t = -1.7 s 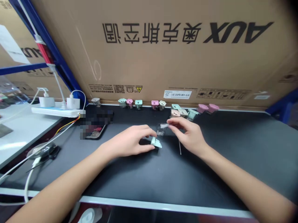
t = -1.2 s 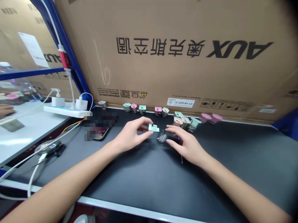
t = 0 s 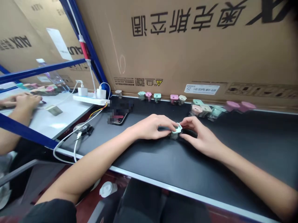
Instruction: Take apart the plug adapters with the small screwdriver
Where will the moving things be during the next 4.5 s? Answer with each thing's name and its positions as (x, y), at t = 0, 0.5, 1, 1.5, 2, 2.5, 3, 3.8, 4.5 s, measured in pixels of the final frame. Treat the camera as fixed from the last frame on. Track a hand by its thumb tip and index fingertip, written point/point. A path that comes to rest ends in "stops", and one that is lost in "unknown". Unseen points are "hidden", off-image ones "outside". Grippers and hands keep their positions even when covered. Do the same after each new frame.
mint green adapter body: (177, 129) (177, 129) (177, 132) (178, 122) (186, 102) stops
clear plastic cover: (176, 135) (174, 135) (175, 138) (177, 127) (185, 108) stops
cream adapter body: (183, 98) (183, 98) (183, 98) (183, 98) (183, 98) (183, 98) (181, 95) (178, 91) (175, 132)
clear plastic cover: (182, 102) (182, 102) (182, 102) (182, 102) hidden hidden hidden (183, 95) (180, 134)
left hand: (170, 133)/(177, 134) (173, 134)/(180, 131) (172, 130)/(178, 126) (166, 116)/(169, 114) (168, 119)/(171, 116) (165, 113)/(168, 110) (180, 100)/(187, 98) (178, 89)/(180, 84) (177, 140)/(177, 130)
right hand: (180, 134)/(181, 126) (181, 136)/(178, 124) (179, 142)/(175, 125) (185, 130)/(185, 115) (176, 135)/(177, 123) (184, 131)/(183, 128) (186, 132)/(185, 130) (187, 130)/(184, 124) (180, 138)/(177, 133)

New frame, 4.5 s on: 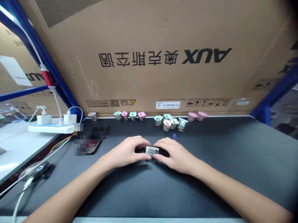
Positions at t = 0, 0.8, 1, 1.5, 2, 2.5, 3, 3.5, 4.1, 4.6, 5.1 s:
cream adapter body: (150, 151) (150, 153) (150, 153) (151, 152) (150, 152) (150, 152) (139, 133) (143, 141) (143, 138) (144, 141) (144, 140)
clear plastic cover: (155, 152) (156, 154) (156, 154) (157, 154) (156, 153) (156, 154) (159, 142) (155, 147) (160, 141) (157, 142) (157, 142)
left hand: (152, 159)/(152, 148) (145, 142)/(150, 145) (152, 163)/(152, 150) (152, 158)/(152, 151) (151, 160)/(152, 149) (150, 159)/(152, 149) (138, 139)/(137, 130) (142, 144)/(146, 135) (142, 139)/(143, 134) (143, 140)/(145, 136) (144, 139)/(145, 135)
right hand: (155, 156)/(153, 150) (155, 161)/(151, 151) (155, 160)/(151, 152) (156, 161)/(153, 152) (156, 160)/(153, 150) (154, 159)/(151, 150) (163, 146)/(158, 136) (160, 150)/(153, 140) (161, 147)/(164, 143) (160, 147)/(159, 145) (162, 144)/(161, 145)

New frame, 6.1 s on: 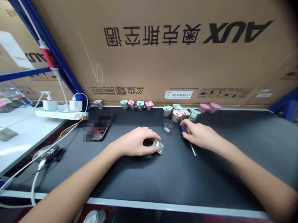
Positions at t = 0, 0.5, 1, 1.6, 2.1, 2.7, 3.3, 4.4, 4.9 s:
small purple-handled screwdriver: (188, 138) (191, 126) (179, 134) (178, 134) (179, 135) (181, 139) (181, 139) (181, 139) (184, 137)
left hand: (160, 150)/(162, 143) (157, 154)/(162, 144) (161, 153)/(162, 144) (160, 152)/(161, 144) (161, 153)/(162, 145) (163, 155)/(164, 147) (163, 155)/(164, 146) (162, 153)/(165, 144) (162, 152)/(166, 144)
right hand: (184, 133)/(183, 128) (190, 122)/(194, 110) (181, 136)/(184, 132) (181, 135)/(183, 132) (181, 132)/(183, 133) (184, 136)/(182, 132) (182, 137)/(182, 132) (182, 141)/(182, 132) (186, 133)/(186, 130)

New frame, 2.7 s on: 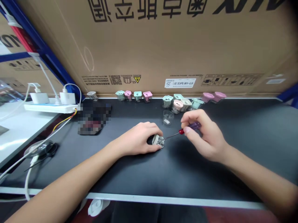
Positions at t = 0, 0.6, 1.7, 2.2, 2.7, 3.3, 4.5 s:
cream adapter body: (158, 141) (158, 141) (159, 140) (159, 138) (161, 131) (157, 126) (157, 125)
small purple-handled screwdriver: (182, 131) (181, 131) (181, 131) (184, 128) (198, 124) (200, 115) (187, 117)
left hand: (161, 148)/(163, 139) (162, 147)/(163, 139) (160, 146)/(164, 137) (161, 145)/(164, 137) (163, 139)/(164, 128) (159, 132)/(161, 122) (162, 136)/(164, 116)
right hand: (184, 128)/(183, 123) (182, 129)/(182, 123) (183, 133)/(183, 124) (187, 125)/(187, 121) (200, 121)/(203, 115) (207, 116)/(209, 112) (190, 114)/(191, 115)

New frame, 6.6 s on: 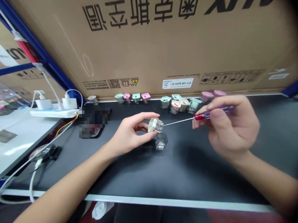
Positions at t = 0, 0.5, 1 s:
small purple-handled screwdriver: (198, 117) (194, 118) (192, 121)
left hand: (158, 134)/(159, 117) (154, 136)/(154, 124) (154, 138)/(157, 127)
right hand: (210, 110)/(211, 109) (204, 114)/(205, 112) (201, 115)/(200, 112)

